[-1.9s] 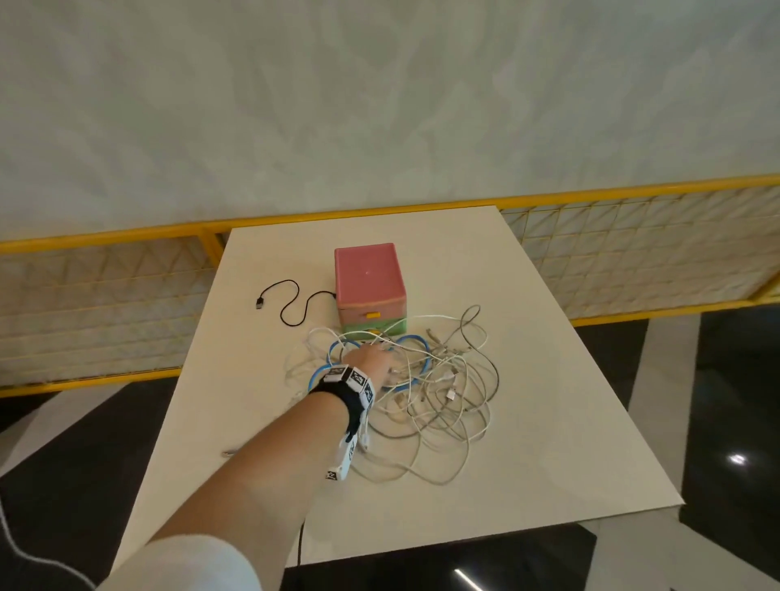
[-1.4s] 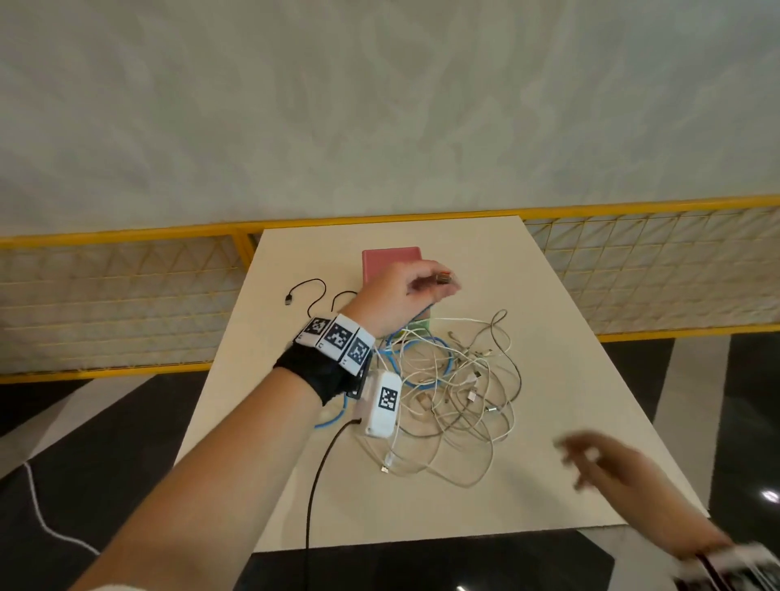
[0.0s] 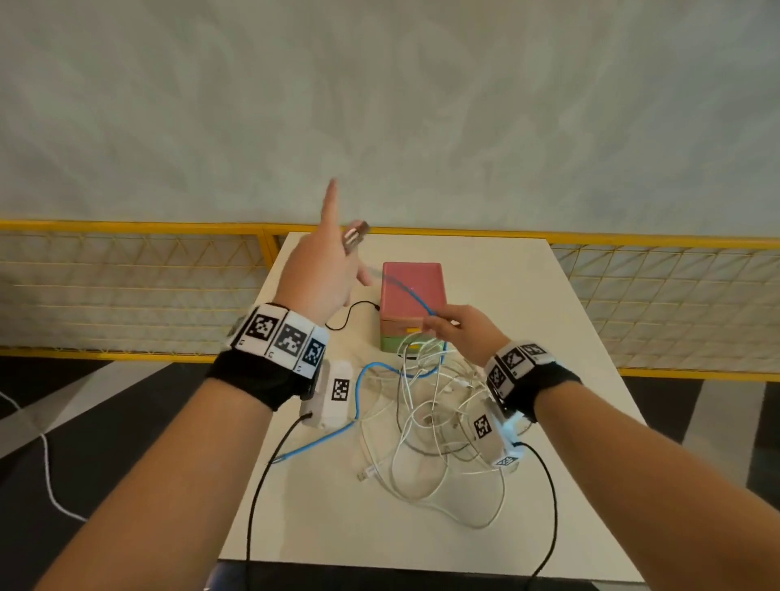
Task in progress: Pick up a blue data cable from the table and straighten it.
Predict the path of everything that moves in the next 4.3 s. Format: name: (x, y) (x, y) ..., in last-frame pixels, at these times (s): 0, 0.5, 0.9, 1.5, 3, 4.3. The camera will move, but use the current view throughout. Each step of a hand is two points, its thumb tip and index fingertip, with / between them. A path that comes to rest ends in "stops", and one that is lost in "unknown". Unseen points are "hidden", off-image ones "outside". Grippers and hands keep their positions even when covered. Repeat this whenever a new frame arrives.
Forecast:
blue data cable: (436, 359) (423, 284) (396, 347) (415, 287) (408, 255) (368, 440)
left hand: (350, 247)/(346, 185) (385, 265)/(403, 261) (404, 287)/(407, 282) (406, 272)/(406, 245) (361, 239)/(361, 262) (376, 229)/(395, 236)
right hand: (428, 319)/(422, 331) (431, 305)/(428, 318) (416, 285)/(411, 292) (424, 293)/(416, 303) (444, 294)/(443, 296) (422, 412)/(427, 401)

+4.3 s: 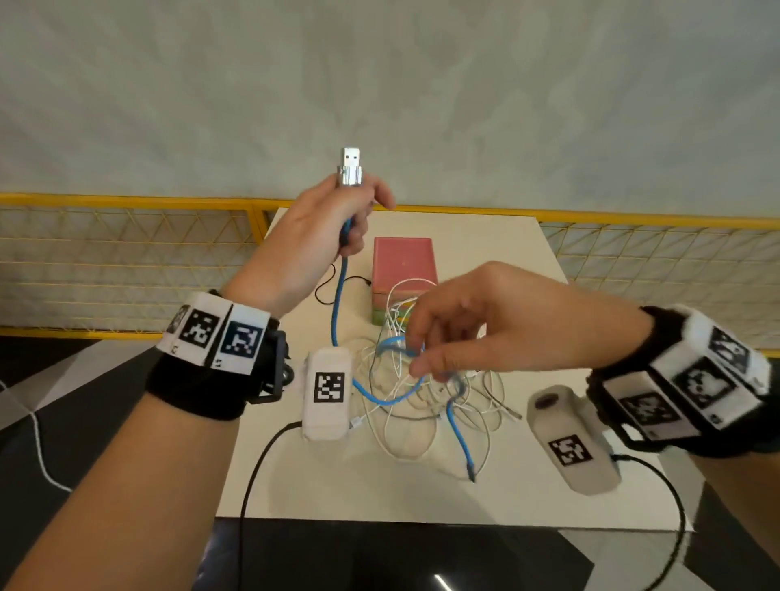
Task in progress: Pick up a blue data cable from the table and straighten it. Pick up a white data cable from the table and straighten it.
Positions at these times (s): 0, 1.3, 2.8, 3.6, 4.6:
blue data cable: (363, 390) (319, 427) (374, 399) (361, 471) (345, 462)
white data cable: hidden (386, 423) (422, 288) (423, 294) (417, 242)
left hand: (370, 192)/(388, 199) (352, 311)/(376, 321) (415, 296)/(416, 312) (424, 250)/(442, 259) (381, 186)/(382, 224)
right hand: (414, 362)/(419, 353) (402, 411)/(381, 411) (408, 325)/(404, 348) (428, 303)/(421, 315) (452, 283)/(455, 311)

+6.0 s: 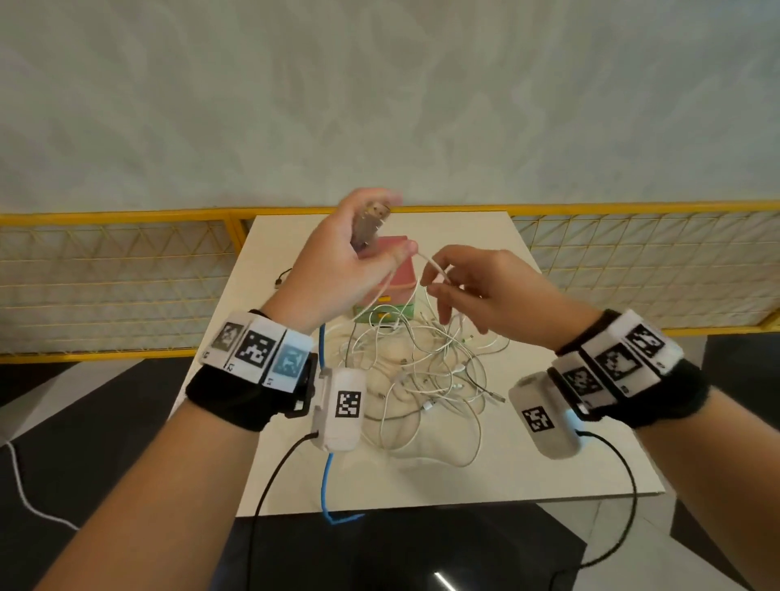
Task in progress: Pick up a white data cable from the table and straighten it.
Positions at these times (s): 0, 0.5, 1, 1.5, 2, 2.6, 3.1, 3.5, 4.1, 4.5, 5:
blue data cable: (327, 469) (414, 383) (463, 389) (423, 400) (408, 403) (358, 399) (343, 517) (367, 384) (344, 340) (330, 462) (334, 478)
white data cable: (429, 262) (485, 522) (462, 462) (413, 369) (381, 349) (345, 550) (353, 556) (346, 539) (361, 481) (335, 471) (330, 468)
white data cable: hidden hidden hidden hidden hidden (416, 419) (393, 320) (396, 326) (375, 307) (361, 288) (393, 257)
left hand: (409, 235)/(406, 211) (474, 248)/(481, 304) (463, 270)/(500, 249) (419, 210)/(442, 207) (345, 187)/(363, 206) (366, 263)/(364, 308) (376, 313)/(387, 324) (390, 280)/(410, 289) (357, 204)/(367, 212) (336, 163)/(358, 184) (347, 209)/(351, 242)
right hand: (431, 284)/(429, 287) (434, 337)/(414, 330) (455, 338)/(433, 372) (415, 408)/(418, 427) (419, 419)/(417, 436) (434, 416)/(423, 405) (391, 376)/(384, 370) (400, 364)/(389, 364) (396, 331)/(390, 355) (408, 331)/(404, 350) (430, 297)/(427, 321)

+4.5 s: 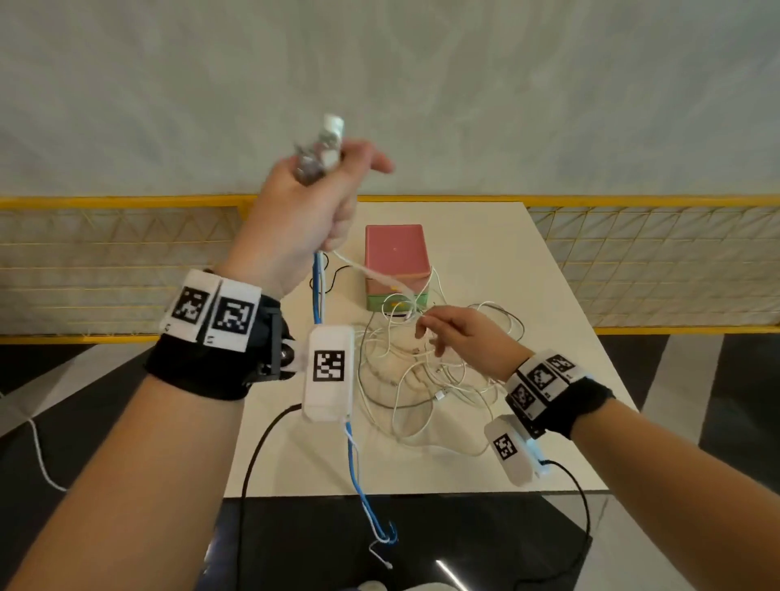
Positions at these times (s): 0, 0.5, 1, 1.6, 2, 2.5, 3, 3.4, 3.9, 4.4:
blue data cable: (350, 445) (352, 461) (347, 472) (370, 457) (353, 456) (348, 449) (351, 459) (360, 458) (353, 447) (366, 448)
white data cable: (355, 453) (348, 451) (351, 455) (387, 529) (348, 450) (378, 532) (348, 447) (358, 443) (397, 523) (379, 533)
white data cable: (378, 275) (410, 245) (425, 249) (422, 236) (426, 264) (400, 226) (433, 271) (431, 268) (419, 278) (430, 250)
left hand: (361, 143)/(383, 166) (369, 192)/(372, 226) (412, 222)/(409, 243) (399, 190)/(395, 214) (429, 253)/(422, 251) (345, 165)/(347, 197) (431, 260)/(427, 248) (431, 256)/(431, 266) (399, 213)/(400, 178) (413, 226)/(410, 250)
right hand: (425, 319)/(421, 337) (449, 285)/(445, 309) (447, 265)/(438, 286) (453, 272)/(449, 296) (429, 265)/(428, 285) (457, 281)/(457, 299) (440, 269)/(434, 284) (444, 273)/(440, 279) (458, 285)/(443, 297) (451, 274)/(445, 287)

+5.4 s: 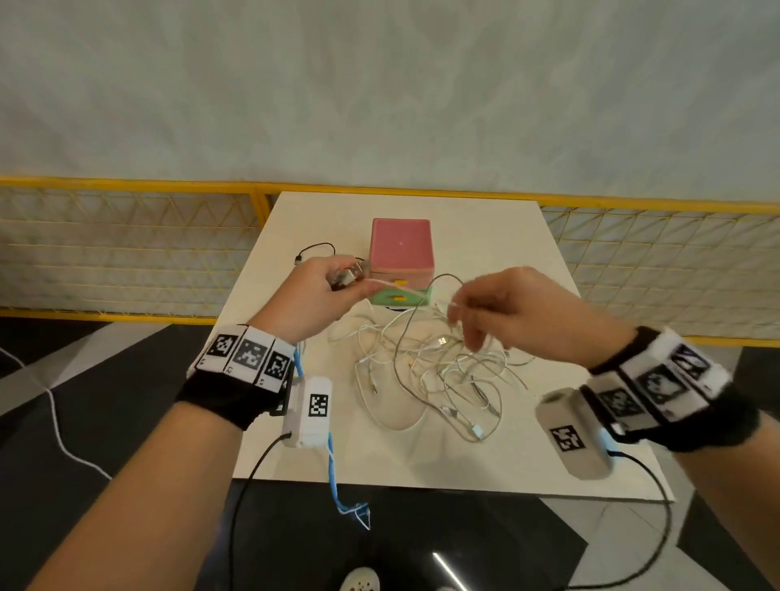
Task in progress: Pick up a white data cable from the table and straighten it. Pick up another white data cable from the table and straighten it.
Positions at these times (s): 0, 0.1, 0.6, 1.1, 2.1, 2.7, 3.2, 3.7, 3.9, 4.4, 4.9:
blue data cable: (330, 457) (326, 475) (326, 398) (429, 458) (396, 367) (384, 435) (331, 403) (307, 399) (294, 406) (323, 388) (317, 481)
white data cable: (363, 520) (356, 535) (339, 579) (447, 562) (422, 481) (380, 512) (365, 511) hidden hidden hidden hidden
white data cable: (412, 291) (426, 314) (436, 563) (446, 349) (387, 347) (373, 542) (337, 402) (350, 539) (345, 539) (354, 533) (359, 534)
white data cable: hidden hidden (371, 417) (371, 417) (371, 417) (371, 417) (371, 417) (359, 391) (349, 372) (394, 264) (400, 253)
left hand: (385, 279)/(376, 284) (393, 302)/(386, 304) (405, 314)/(415, 313) (468, 259)/(466, 325) (355, 230)/(370, 298) (365, 252)/(375, 310) (320, 262)/(331, 317) (314, 290)/(330, 325) (310, 309)/(333, 339) (362, 291)/(379, 304) (373, 321)/(367, 343)
right hand: (455, 311)/(452, 326) (453, 364)/(449, 355) (464, 487)/(486, 490) (418, 357)/(411, 388) (399, 376)/(400, 398) (364, 370)/(366, 396) (408, 445)/(392, 417) (354, 400)/(348, 392) (350, 366)/(346, 355) (377, 313)/(368, 320) (428, 185)/(414, 188)

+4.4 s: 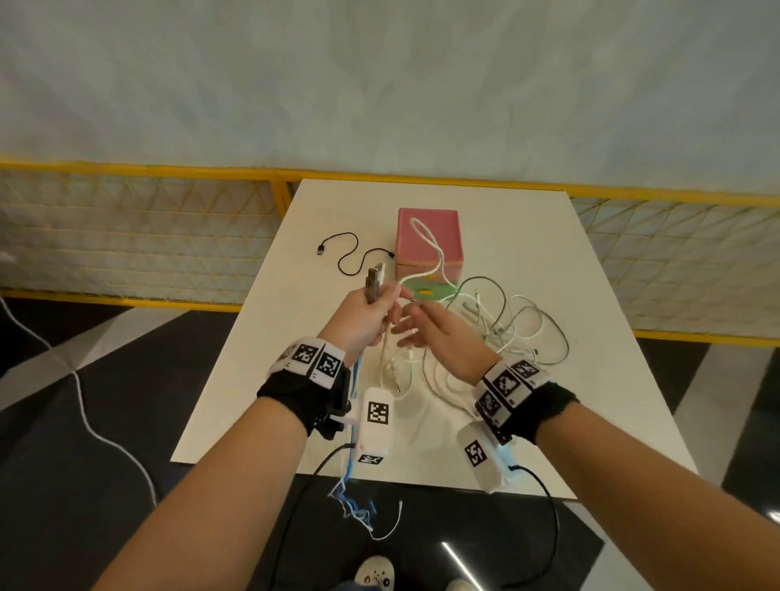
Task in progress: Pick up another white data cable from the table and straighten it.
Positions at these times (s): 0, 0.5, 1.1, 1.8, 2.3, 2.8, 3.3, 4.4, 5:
blue data cable: (355, 384) (348, 479) (390, 404) (383, 423) (386, 440) (386, 437) (390, 440) (338, 449) (324, 444)
white data cable: (388, 534) (392, 534) (383, 409) (382, 445) (388, 451) (391, 461) (396, 458) (349, 456) (338, 451)
white data cable: (433, 258) (440, 247) (441, 210) (453, 166) (476, 195) (438, 297) (409, 274) (424, 237) (410, 235)
left hand: (396, 285)/(413, 298) (405, 316)/(399, 339) (426, 189)/(448, 218) (416, 192)/(435, 215) (451, 223)/(454, 253) (432, 187)/(448, 206) (432, 168)/(442, 195) (399, 214)/(406, 143) (381, 204)/(392, 193)
right hand: (411, 308)/(400, 315) (470, 174)/(454, 177) (417, 259)/(423, 298) (432, 189)/(428, 247) (468, 180)/(446, 189) (427, 225)/(418, 242) (409, 271)/(408, 299) (457, 267)/(444, 280) (433, 248)/(421, 263)

